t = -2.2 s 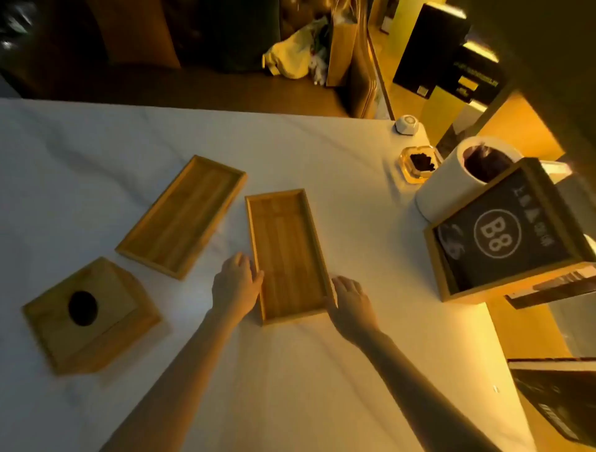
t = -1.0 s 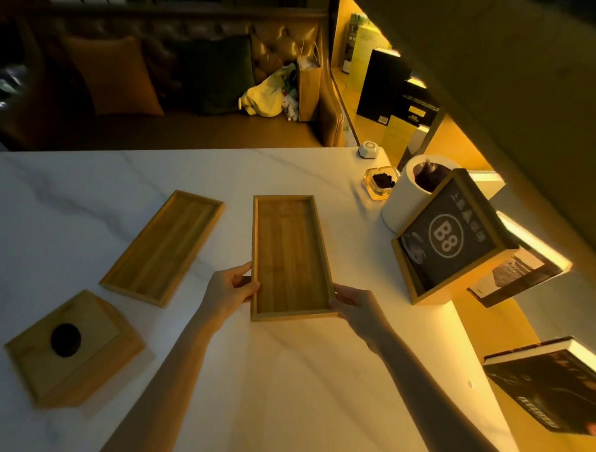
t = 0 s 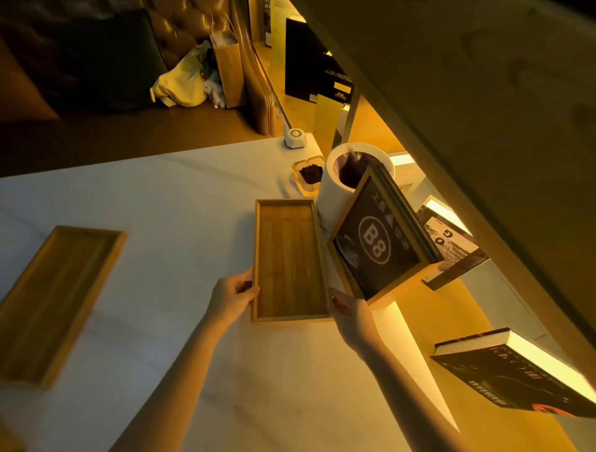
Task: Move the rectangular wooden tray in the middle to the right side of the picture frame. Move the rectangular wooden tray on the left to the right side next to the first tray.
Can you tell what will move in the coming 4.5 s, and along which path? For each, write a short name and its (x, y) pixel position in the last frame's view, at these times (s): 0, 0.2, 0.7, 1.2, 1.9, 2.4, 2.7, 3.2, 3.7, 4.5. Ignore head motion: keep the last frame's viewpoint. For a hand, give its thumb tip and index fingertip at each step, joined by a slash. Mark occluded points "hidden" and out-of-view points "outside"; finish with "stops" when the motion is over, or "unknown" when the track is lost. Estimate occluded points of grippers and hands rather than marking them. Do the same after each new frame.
rectangular wooden tray: (290, 259) (289, 261) (290, 263) (291, 263) (297, 263) stops
left hand: (256, 288)/(251, 268) (258, 291)/(253, 271) (262, 296)/(256, 278) (269, 336)/(260, 303) (280, 335)/(272, 307) (289, 336)/(280, 310) (291, 336)/(281, 311) (291, 333)/(280, 306) (290, 330)/(282, 307) outside/(4, 336)
right hand: (330, 303)/(325, 299) (328, 306)/(323, 302) (331, 311)/(331, 299) (308, 352)/(319, 317) (324, 350)/(335, 317) (332, 346)/(343, 314) (330, 345)/(343, 313) (329, 344)/(342, 312) (330, 334)/(340, 312) (135, 298)/(152, 304)

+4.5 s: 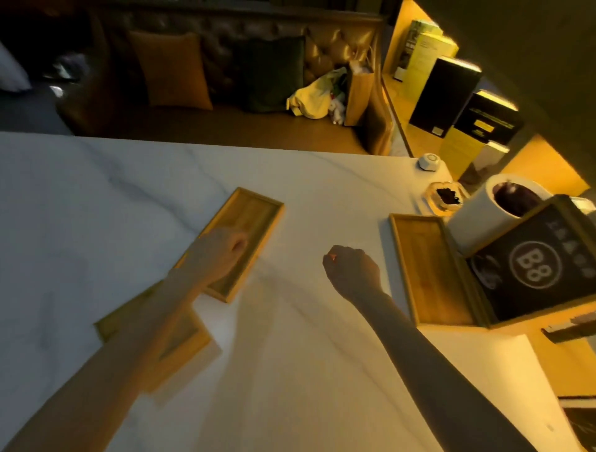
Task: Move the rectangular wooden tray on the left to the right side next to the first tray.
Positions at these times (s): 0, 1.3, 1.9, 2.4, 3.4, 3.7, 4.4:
rectangular wooden tray: (232, 242) (245, 234) (324, 231) (359, 257) (361, 260) (360, 262) (366, 262)
left hand: (241, 242)/(240, 249) (205, 262)/(210, 248) (287, 273)/(289, 254) (331, 296)/(330, 276) (335, 298)/(329, 279) (333, 302)/(326, 283) (361, 333)/(335, 300)
right hand: (328, 250)/(331, 260) (259, 267)/(255, 253) (353, 285)/(351, 262) (396, 307)/(387, 289) (396, 304)/(391, 292) (394, 308)/(390, 296) (377, 347)/(392, 316)

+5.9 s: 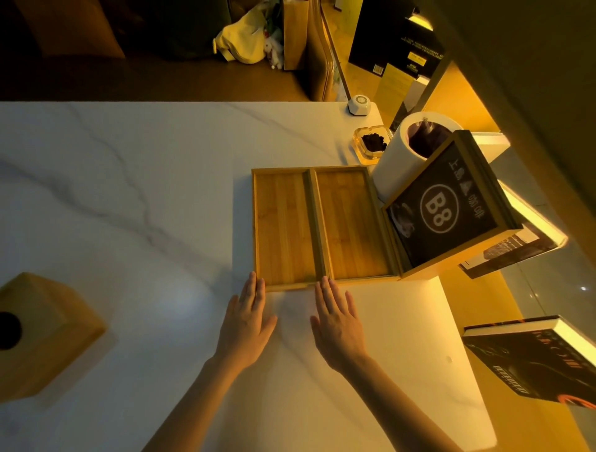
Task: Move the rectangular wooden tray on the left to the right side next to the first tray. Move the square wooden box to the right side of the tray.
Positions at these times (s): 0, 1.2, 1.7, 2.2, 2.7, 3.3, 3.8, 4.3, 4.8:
square wooden box with oval hole: (28, 334) (28, 334) (39, 323) (95, 302) (243, 274) (387, 317) (408, 330) stops
left hand: (280, 310)/(261, 276) outside outside (44, 301)/(39, 282) (204, 271)/(199, 247) (366, 319)/(347, 288) (390, 341)/(367, 304) (408, 361)/(379, 305) (405, 364)/(388, 304)
right hand: (308, 311)/(316, 279) (45, 351)/(86, 303) (51, 351)/(70, 335) (114, 325)/(118, 315) (281, 299)/(283, 285) (431, 345)/(424, 341) (454, 353)/(452, 340) (459, 357)/(474, 338) (441, 364)/(458, 349)

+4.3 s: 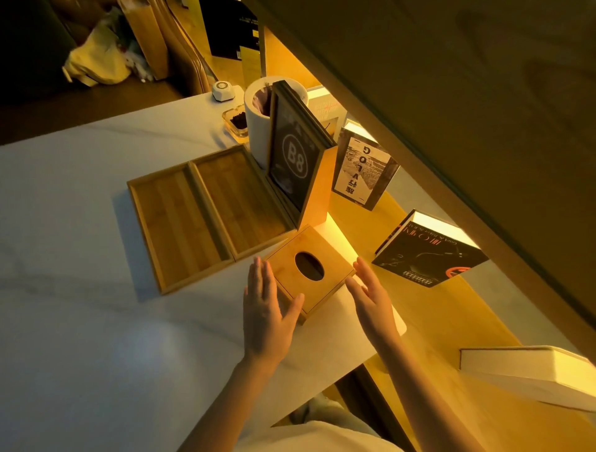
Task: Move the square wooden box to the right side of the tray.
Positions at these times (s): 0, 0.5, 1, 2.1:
square wooden box with oval hole: (308, 271) (308, 271) (306, 271) (329, 239)
left hand: (303, 292)/(265, 256) (301, 295)/(276, 253) (296, 301)/(271, 259) (319, 264)/(295, 227)
right hand: (344, 272)/(357, 253) (333, 284)/(348, 267) (305, 298)/(332, 267) (328, 262)/(353, 233)

